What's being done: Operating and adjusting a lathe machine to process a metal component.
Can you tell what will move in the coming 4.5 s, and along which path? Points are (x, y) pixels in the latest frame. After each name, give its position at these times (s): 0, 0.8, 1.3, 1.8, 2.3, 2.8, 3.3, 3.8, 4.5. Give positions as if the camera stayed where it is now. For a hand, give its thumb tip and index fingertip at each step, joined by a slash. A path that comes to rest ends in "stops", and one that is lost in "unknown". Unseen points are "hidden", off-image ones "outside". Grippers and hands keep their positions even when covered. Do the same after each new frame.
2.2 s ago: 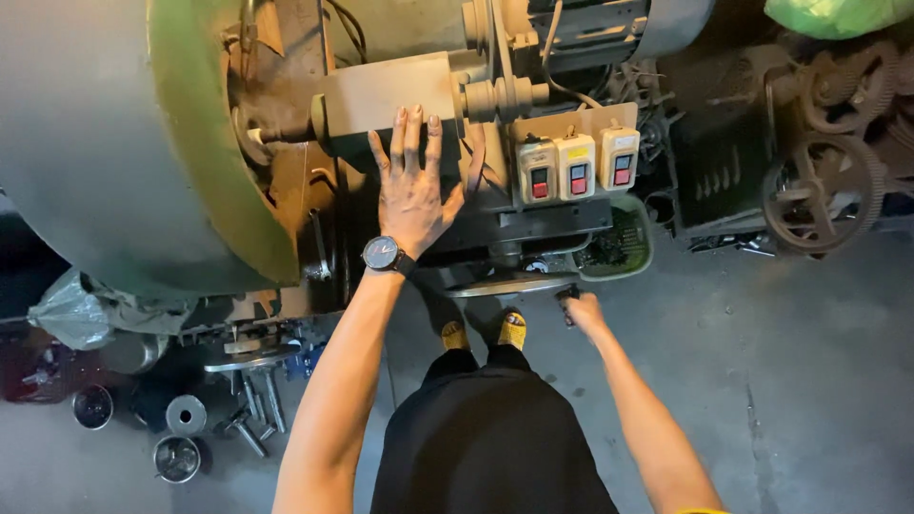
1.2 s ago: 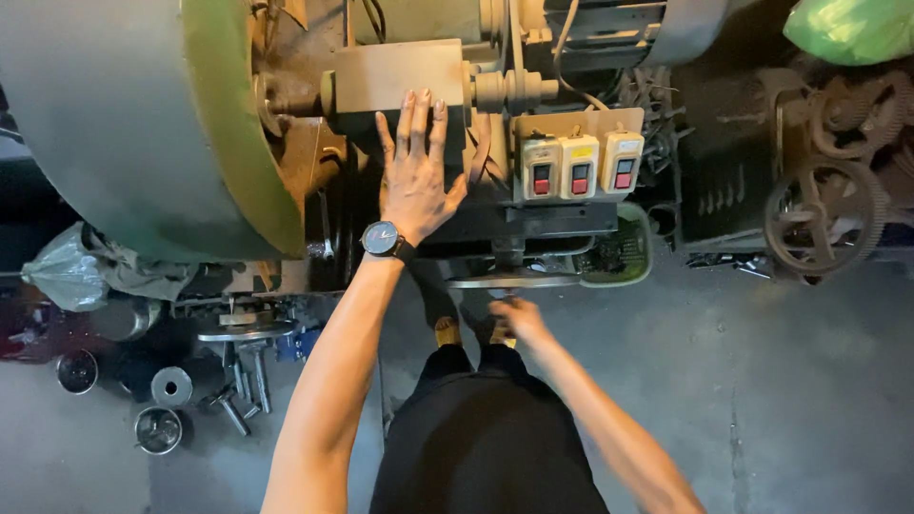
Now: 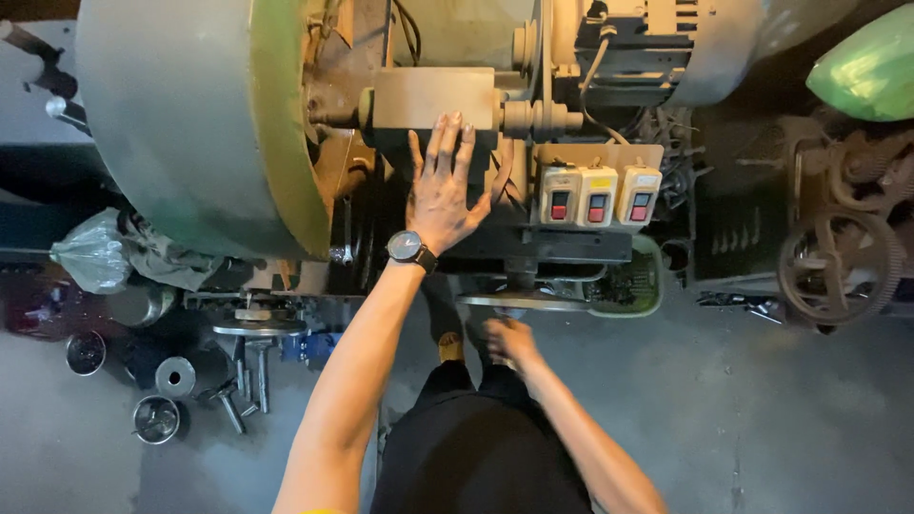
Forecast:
left hand: (488, 197)/(468, 123) (498, 200)/(473, 122) (494, 196)/(473, 122) (497, 197)/(477, 124) (493, 198)/(472, 122) (478, 190)/(481, 124) (460, 180)/(479, 125) (463, 187)/(477, 123) (467, 184)/(481, 126)
right hand: (492, 323)/(487, 325) (490, 321)/(491, 331) (517, 326)/(514, 327) (570, 324)/(576, 328) (457, 319)/(459, 330) (573, 324)/(573, 333) (500, 324)/(501, 334) (514, 327)/(513, 332) (522, 327)/(521, 334)

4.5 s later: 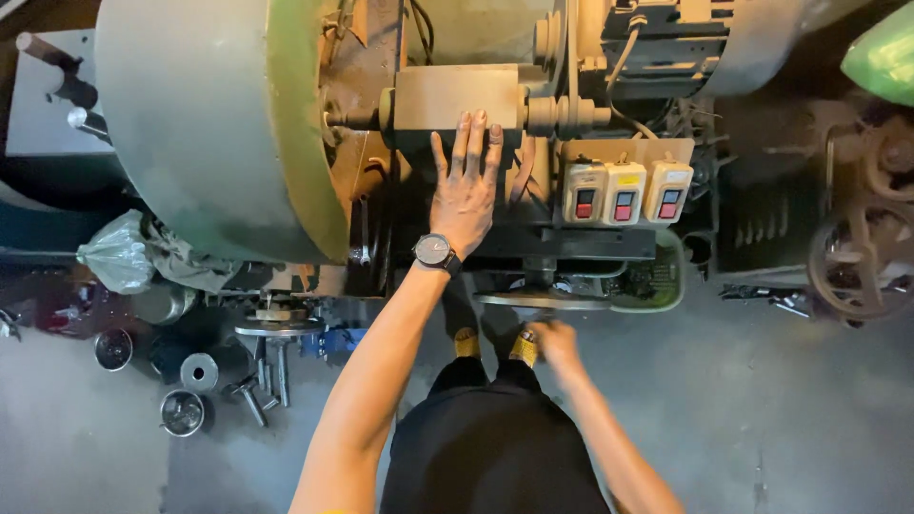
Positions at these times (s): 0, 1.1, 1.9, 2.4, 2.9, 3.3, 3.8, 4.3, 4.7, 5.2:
grey spindle housing and motor carriage: (456, 104) (457, 103) (449, 104) (459, 109) (452, 105) (458, 103) (465, 108) (447, 103) (467, 109) (488, 115)
left hand: (479, 183)/(493, 124) (488, 182)/(496, 124) (493, 197)/(490, 124) (491, 186)/(497, 127) (491, 193)/(489, 124) (502, 187)/(496, 124) (503, 183)/(501, 129) (497, 193)/(494, 126) (512, 191)/(504, 130) (535, 184)/(521, 132)
right hand: (536, 325)/(534, 332) (584, 324)/(585, 331) (552, 327)/(551, 331) (588, 328)/(591, 334) (477, 319)/(480, 330) (582, 327)/(582, 334) (555, 328)/(558, 331) (501, 322)/(499, 324) (581, 336)/(583, 336) (469, 331)/(475, 329)

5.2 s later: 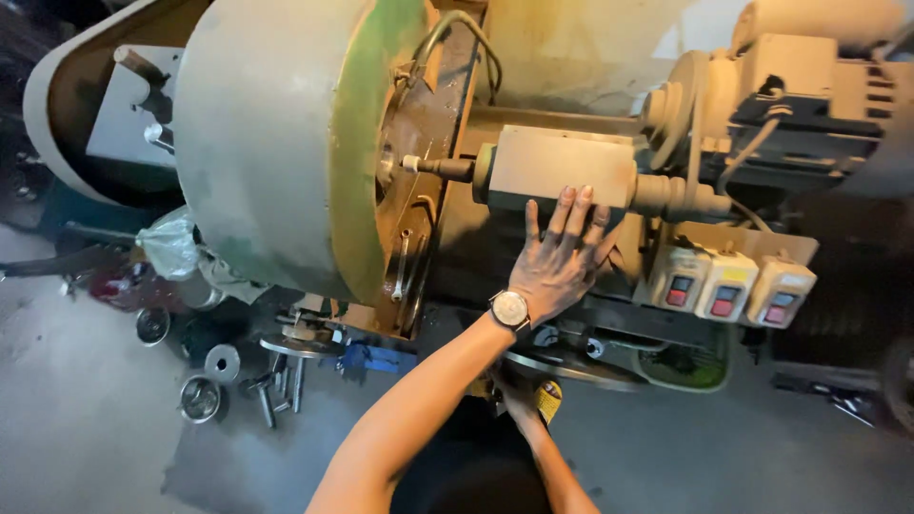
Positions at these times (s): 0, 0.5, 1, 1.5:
grey spindle housing and motor carriage: (563, 170) (584, 165) (590, 178) (590, 178)
left hand: (606, 258)/(603, 206) (609, 277)/(616, 214) (501, 372)/(497, 349) (444, 405)/(438, 381)
right hand: (496, 374)/(503, 371) (574, 399)/(574, 396) (451, 139)/(454, 125) (416, 124)/(432, 129)

